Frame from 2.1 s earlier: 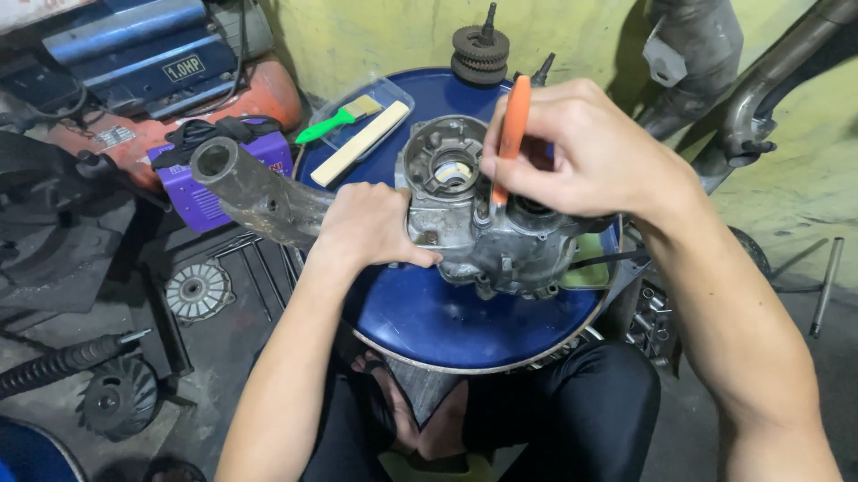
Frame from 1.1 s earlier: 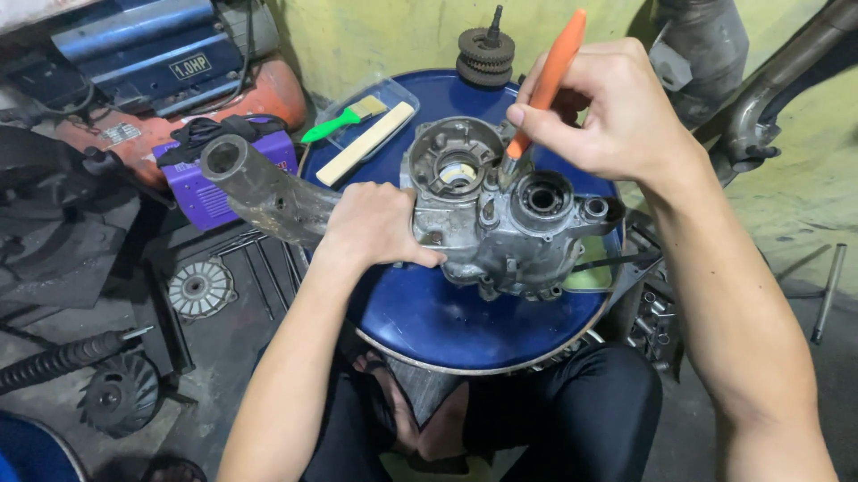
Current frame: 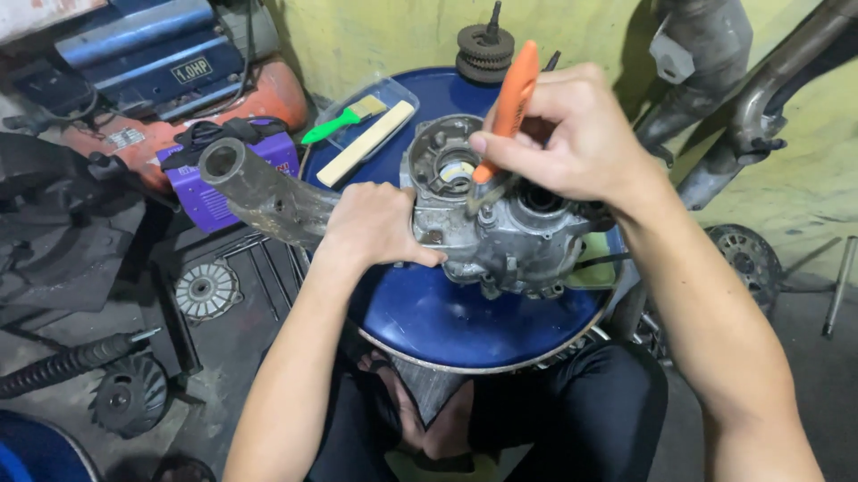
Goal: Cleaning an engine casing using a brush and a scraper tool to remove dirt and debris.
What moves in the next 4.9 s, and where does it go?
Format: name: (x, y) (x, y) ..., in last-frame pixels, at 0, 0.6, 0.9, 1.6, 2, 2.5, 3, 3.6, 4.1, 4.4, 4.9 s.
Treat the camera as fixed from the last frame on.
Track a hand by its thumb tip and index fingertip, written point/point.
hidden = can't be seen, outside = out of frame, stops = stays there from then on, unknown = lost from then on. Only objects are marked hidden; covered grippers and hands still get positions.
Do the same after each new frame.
orange-handled paintbrush: (503, 131) (535, 104) (560, 89) (540, 115) (550, 108) (538, 129) (544, 96) (547, 119) (564, 89) (546, 109) (548, 112)
right hand: (471, 140)/(483, 146) (515, 102)/(527, 121) (537, 83)/(539, 98) (510, 114)/(516, 129) (530, 99)/(543, 112) (507, 123)/(520, 143) (522, 95)/(532, 110) (513, 117)/(522, 135) (546, 80)/(550, 98) (522, 104)/(524, 124) (521, 111)/(525, 130)

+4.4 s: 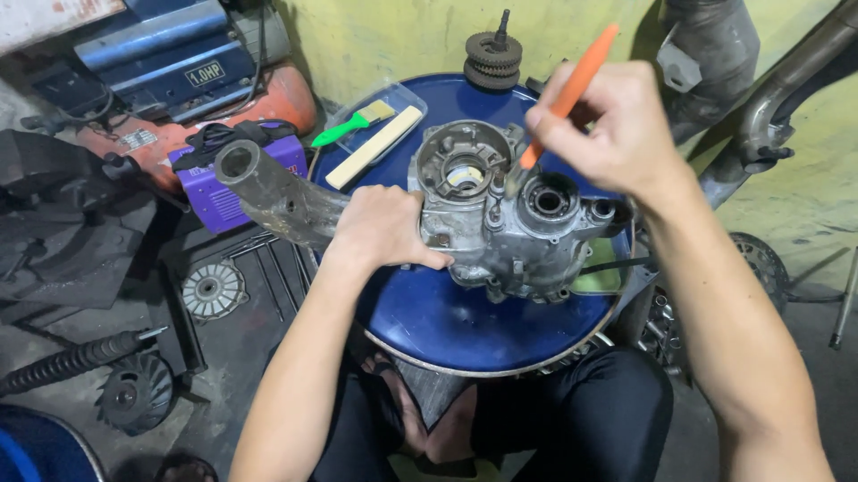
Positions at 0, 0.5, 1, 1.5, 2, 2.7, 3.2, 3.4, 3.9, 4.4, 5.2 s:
orange-handled paintbrush: (555, 115) (557, 119) (570, 95) (559, 117) (545, 129) (502, 143) (581, 91) (584, 108) (584, 92) (591, 111) (567, 102)
right hand: (532, 110)/(533, 130) (531, 117)/(534, 136) (551, 81)/(549, 100) (533, 113)/(537, 131) (510, 123)/(530, 146) (466, 160)/(498, 155) (569, 66)/(562, 89) (572, 97)/(559, 108) (590, 92)/(578, 88) (583, 99)/(580, 111) (567, 93)/(552, 103)

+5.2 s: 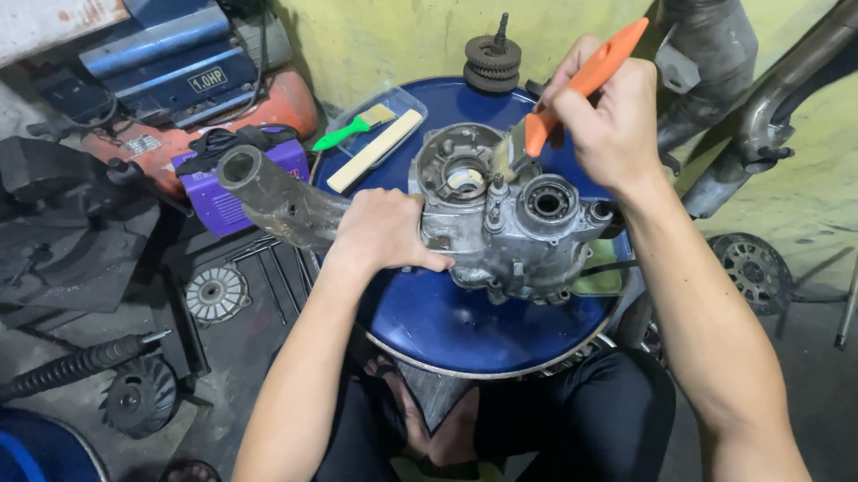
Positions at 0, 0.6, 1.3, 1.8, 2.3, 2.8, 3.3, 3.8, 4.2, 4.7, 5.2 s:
orange-handled paintbrush: (564, 104) (575, 105) (584, 100) (624, 104) (636, 95) (602, 123) (615, 154) (653, 208) (663, 263) (658, 303) (653, 312)
right hand: (564, 96)/(549, 106) (565, 101)/(556, 102) (570, 67)/(612, 113) (610, 82)/(636, 127) (599, 95)/(594, 109) (586, 116)/(606, 122) (591, 143)/(615, 177) (618, 185)/(630, 208) (637, 225)/(650, 231) (642, 265)/(647, 261) (641, 276)/(646, 276)

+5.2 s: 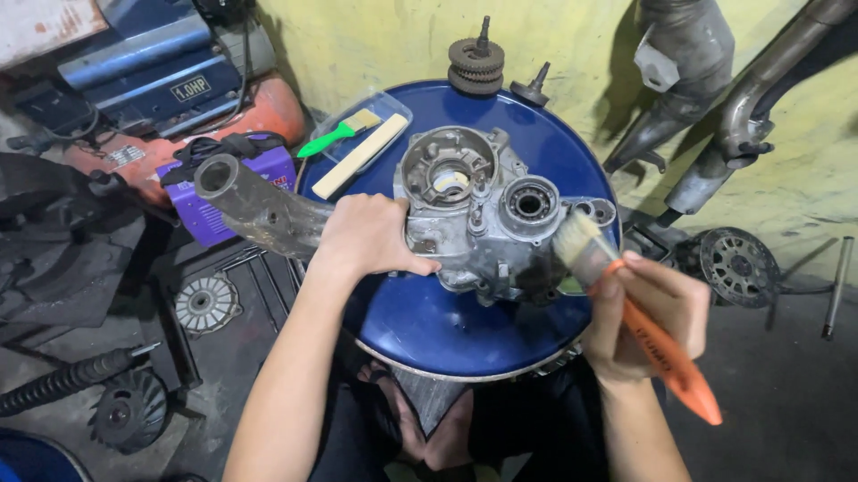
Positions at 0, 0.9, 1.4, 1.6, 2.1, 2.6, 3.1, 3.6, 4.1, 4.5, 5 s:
orange-handled paintbrush: (630, 311) (641, 327) (619, 323) (641, 314) (613, 326) (603, 334) (644, 295) (648, 305) (608, 317) (644, 294) (611, 329)
right hand: (618, 275)/(623, 275) (611, 296)/(611, 297) (588, 297)/(592, 293) (634, 280)/(632, 277) (584, 295)/(588, 298) (573, 305)/(570, 311) (631, 262)/(631, 258) (624, 274)/(639, 268) (581, 281)/(594, 278) (632, 264)/(639, 259) (580, 281)/(580, 286)

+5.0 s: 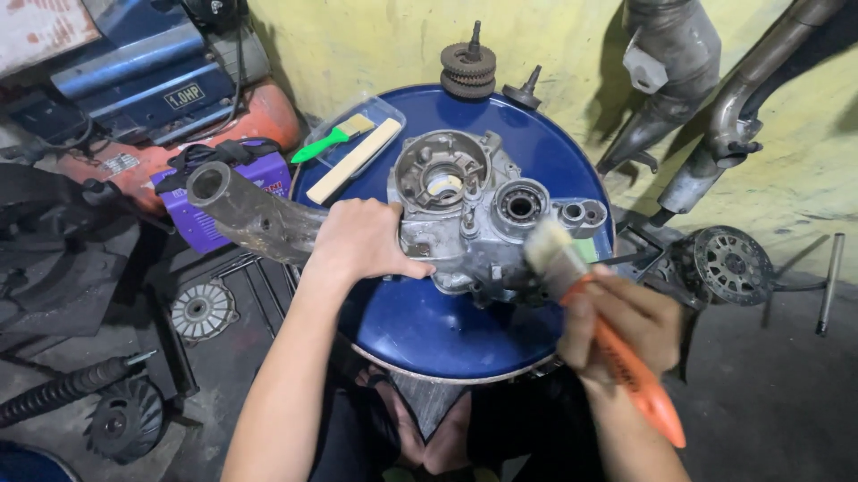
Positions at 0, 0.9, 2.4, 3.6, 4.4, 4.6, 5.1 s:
orange-handled paintbrush: (601, 329) (625, 300) (602, 318) (624, 311) (725, 284) (724, 160) (625, 126)
left hand: (427, 277)/(391, 227) (432, 276)/(383, 237) (431, 275)/(385, 236) (432, 276)/(383, 238) stops
right hand: (570, 282)/(569, 287) (616, 270)/(622, 265) (593, 279)/(593, 282) (618, 271)/(629, 268) (726, 236)/(715, 251) (711, 121)/(706, 154) (601, 100)/(614, 139)

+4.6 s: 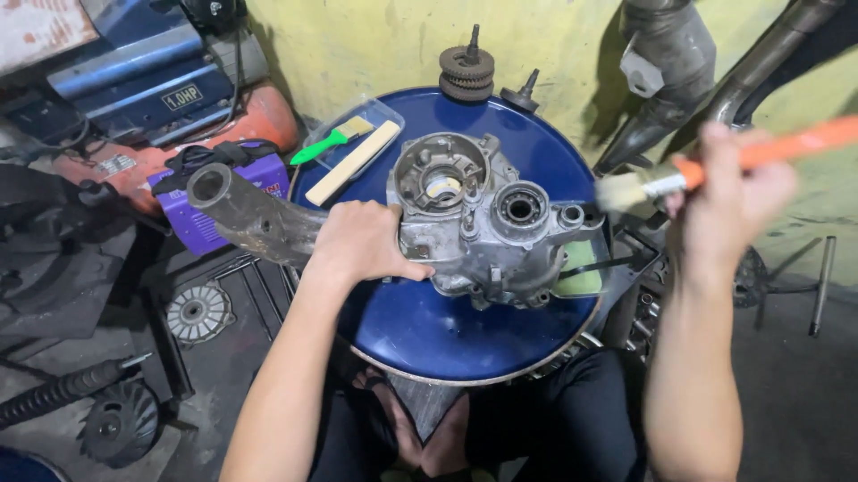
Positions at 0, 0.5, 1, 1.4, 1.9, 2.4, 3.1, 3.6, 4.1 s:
orange-handled paintbrush: (721, 163) (625, 129) (626, 127) (616, 116) (593, 171) (604, 150) (590, 143) (587, 162) (588, 140)
right hand: (709, 124)/(704, 157) (601, 104)/(614, 142) (585, 110)/(601, 139) (579, 97)/(598, 127) (548, 155)/(575, 184) (572, 130)/(589, 167) (560, 123)/(584, 161) (553, 143)/(572, 169) (564, 124)/(592, 163)

